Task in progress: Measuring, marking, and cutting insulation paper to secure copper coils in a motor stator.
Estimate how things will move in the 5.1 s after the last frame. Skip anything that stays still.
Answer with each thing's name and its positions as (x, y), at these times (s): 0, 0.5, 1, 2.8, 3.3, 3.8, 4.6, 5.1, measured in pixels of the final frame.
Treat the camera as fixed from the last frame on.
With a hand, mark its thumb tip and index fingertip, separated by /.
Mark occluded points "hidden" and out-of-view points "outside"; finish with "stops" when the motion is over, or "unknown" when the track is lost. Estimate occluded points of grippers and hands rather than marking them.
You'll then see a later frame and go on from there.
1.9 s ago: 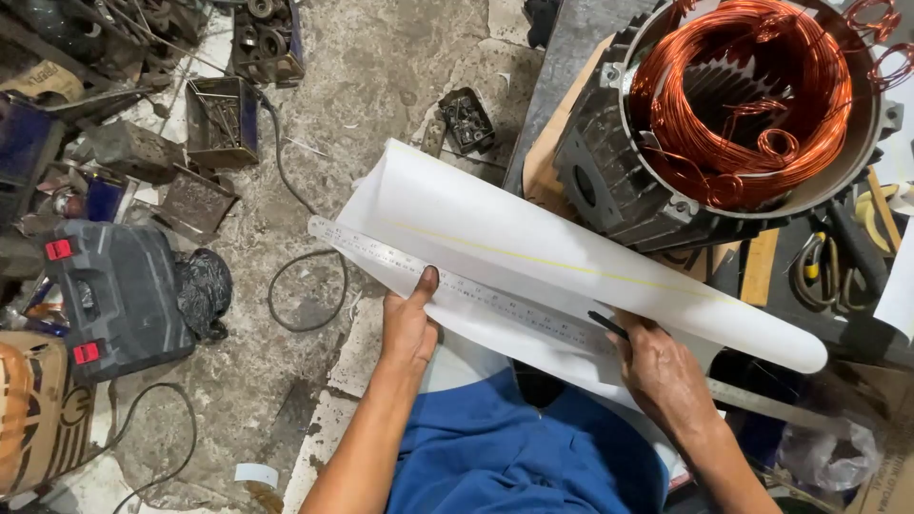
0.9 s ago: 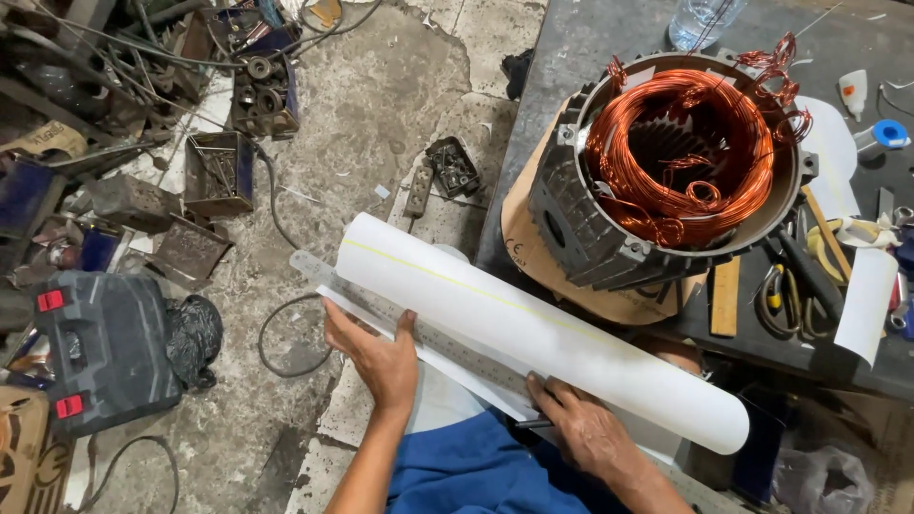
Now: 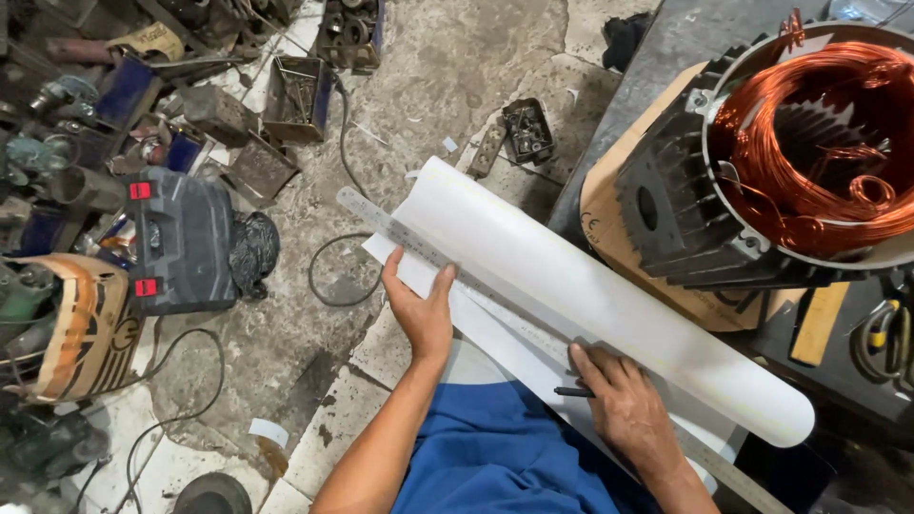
white insulation paper sheet: (578, 314) (566, 312) (571, 311) (566, 340) (561, 319) (561, 277) (532, 268) (542, 279)
long steel ruler: (557, 350) (572, 322) (580, 371) (548, 360) (574, 380) (577, 377) (563, 383) (545, 368)
black pen: (574, 391) (601, 374) (571, 403) hidden (590, 436) (579, 324) (564, 278) (554, 359)
small mallet with black grip: outside outside outside hidden (568, 382) (591, 282) (586, 246) (585, 317)
left hand: (446, 267)/(400, 249) (433, 290)/(385, 265) (452, 284)/(403, 275) (460, 284)/(409, 272) (452, 283)/(403, 275) (454, 295)/(410, 282) (443, 301)/(404, 286) (443, 299)/(394, 283)
right hand: (597, 386)/(576, 346) (620, 383)/(602, 332) (599, 387)/(579, 356) unknown

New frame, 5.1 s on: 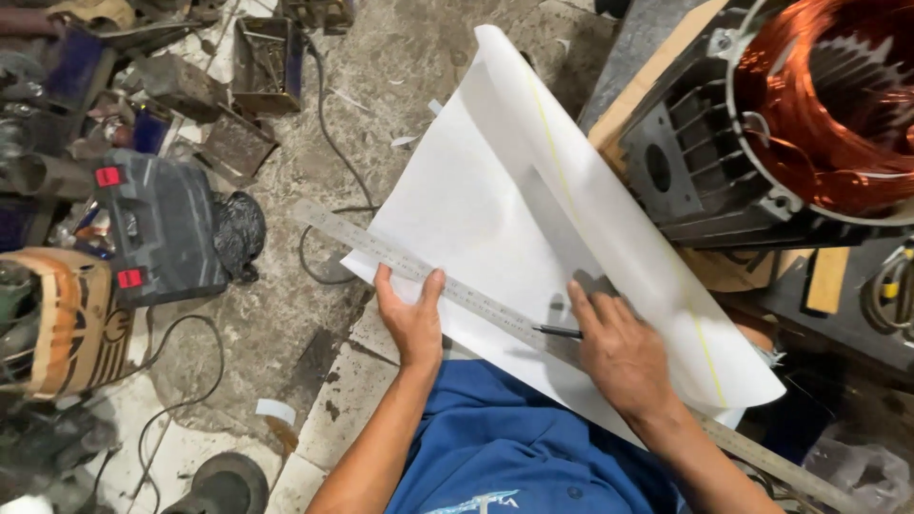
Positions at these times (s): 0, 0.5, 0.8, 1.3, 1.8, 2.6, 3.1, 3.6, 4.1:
white insulation paper sheet: (543, 250) (548, 255) (548, 253) (559, 251) (560, 245) (561, 245) (555, 256) (566, 268) (569, 258)
long steel ruler: (550, 341) (553, 349) (584, 362) (579, 362) (578, 364) (575, 367) (587, 376) (565, 365) (546, 350)
black pen: (558, 331) (615, 397) (669, 420) (700, 444) (687, 458) (672, 469) (671, 465) (673, 451) (659, 455)
small mallet with black grip: (588, 286) (618, 297) hidden hidden hidden hidden hidden hidden hidden
left hand: (441, 277)/(387, 263) (436, 273)/(370, 251) (441, 271)/(389, 247) (472, 278)/(447, 272) (523, 342)/(537, 319) (509, 346)/(541, 333) (523, 340)/(527, 332) (517, 326)/(461, 282) (436, 261)/(339, 234)
right hand: (587, 327)/(572, 292) (628, 414)/(629, 368) (680, 436)/(690, 404) (702, 454)/(717, 432) (696, 471)/(704, 443) (695, 479)/(692, 453) (685, 473)/(685, 443) (683, 455)/(688, 433) (670, 433)/(671, 429)

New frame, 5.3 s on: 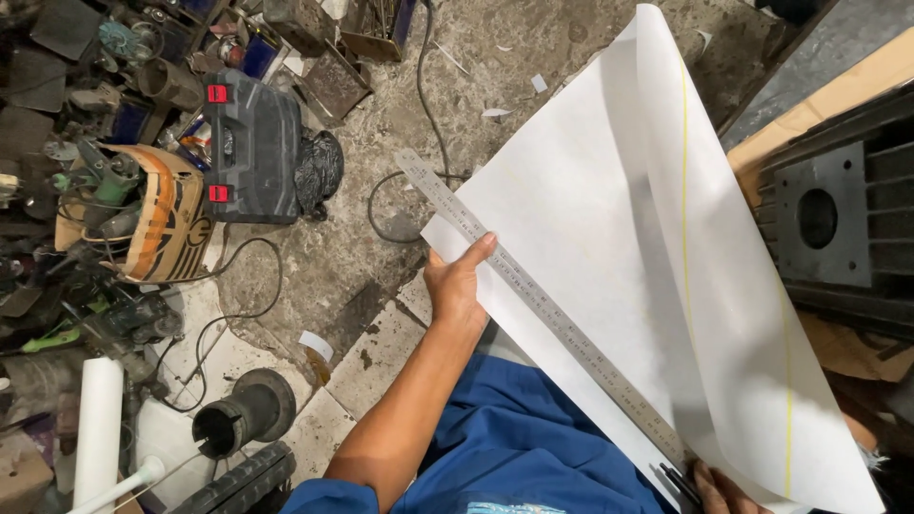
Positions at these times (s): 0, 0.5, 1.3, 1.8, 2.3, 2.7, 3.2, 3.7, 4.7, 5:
long steel ruler: (593, 357) (599, 361) (619, 380) (619, 379) (636, 395) (614, 377) stops
black pen: (681, 485) (680, 483) (687, 508) (683, 504) (674, 501) (665, 497) (665, 498) (667, 500) (676, 507) outside
left hand: (497, 240)/(454, 222) (499, 237)/(456, 217) (494, 238)/(412, 247) (491, 239)/(416, 242) (491, 239)/(458, 220) (500, 238)/(453, 218) (501, 236)/(403, 213) (552, 295)/(546, 287) (602, 354)/(555, 303) (602, 351)/(556, 303)
right hand: (700, 475)/(696, 469) (692, 507)/(704, 469) outside/(723, 489) outside/(723, 486) outside/(711, 482) outside/(699, 477) outside/(699, 477) outside/(702, 482) outside/(711, 487) outside/(728, 485)

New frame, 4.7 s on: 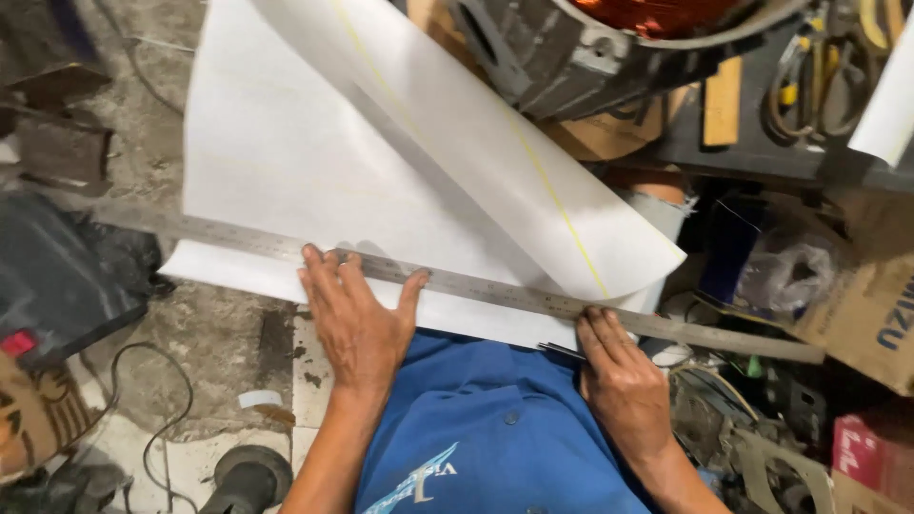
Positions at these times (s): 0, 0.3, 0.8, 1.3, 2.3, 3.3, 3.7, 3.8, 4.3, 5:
white insulation paper sheet: (407, 178) (413, 180) (385, 180) (370, 170) (365, 164) (392, 186) (390, 175) (395, 171) (404, 174) (395, 171)
long steel ruler: (457, 286) (449, 288) (385, 281) (388, 284) (400, 290) (399, 279) (441, 282) stops
black pen: (564, 353) (585, 349) (289, 227) (228, 227) (302, 247) (443, 282) (519, 301) (538, 305) (718, 325) (692, 328)
left hand: (425, 274)/(353, 257) (419, 273)/(349, 258) (415, 280)/(338, 260) (408, 275)/(330, 242) (413, 285)/(340, 262) (413, 274)/(344, 259) (423, 271)/(351, 255) stops
right hand: (600, 362)/(580, 319) (589, 341)/(576, 316) (259, 239)/(255, 226) (216, 239)/(200, 230) (298, 252)/(272, 258) (434, 284)/(411, 281) (501, 300)/(494, 288) (519, 308)/(510, 287) (689, 317)/(679, 311) (665, 325)/(666, 318)

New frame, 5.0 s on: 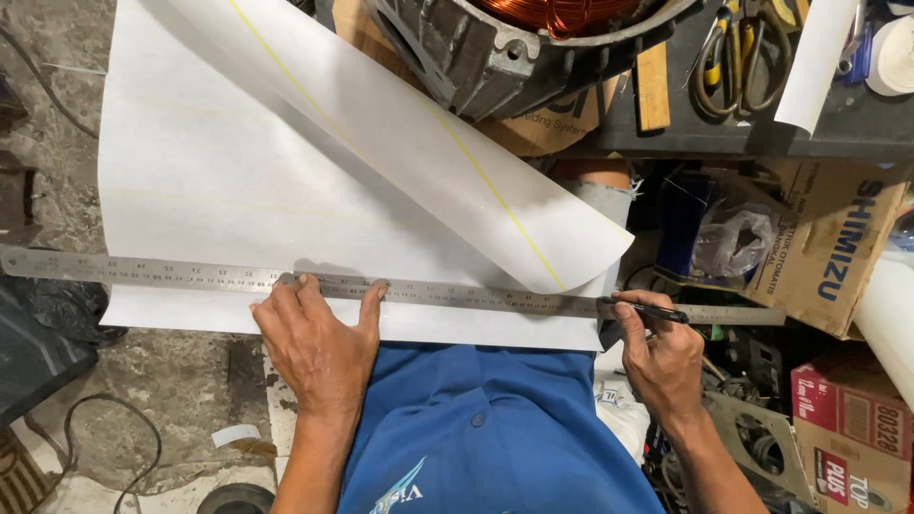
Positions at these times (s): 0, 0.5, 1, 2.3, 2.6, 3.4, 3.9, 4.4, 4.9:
black pen: (647, 308) (593, 315) (536, 308) (519, 320) (498, 301) (631, 319) (635, 321) (586, 336) (492, 307)
right hand: (622, 308)/(622, 302) (564, 311)/(570, 301) (506, 311)/(527, 328) (494, 321)/(498, 301) (474, 301)/(477, 291) (609, 317)/(616, 303) (613, 318)/(621, 305) (557, 336)/(567, 317) (475, 313)/(471, 290)

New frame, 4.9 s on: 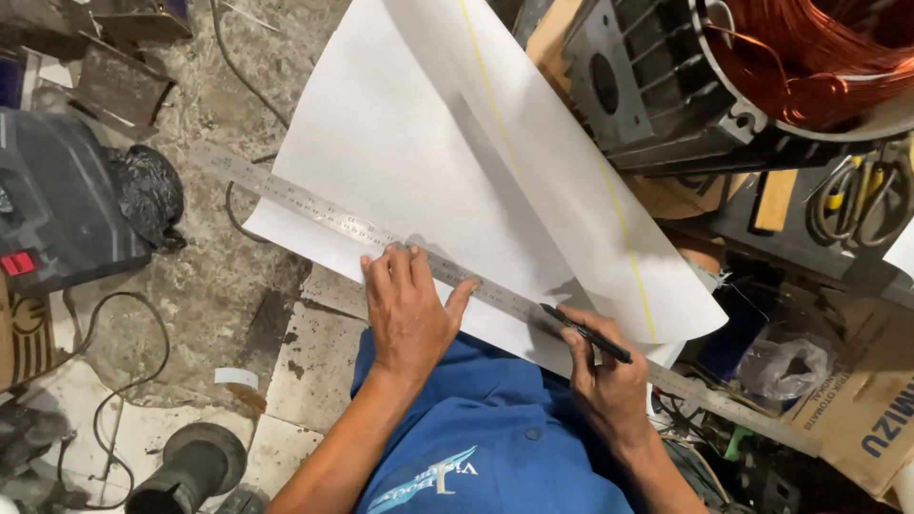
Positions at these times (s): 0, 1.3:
white insulation paper sheet: (471, 193) (489, 177)
long steel ruler: (493, 293) (370, 233)
black pen: (587, 333) (425, 242)
left hand: (480, 279)/(415, 248) (453, 278)/(422, 252)
right hand: (568, 333)/(571, 311) (413, 246)/(410, 241)

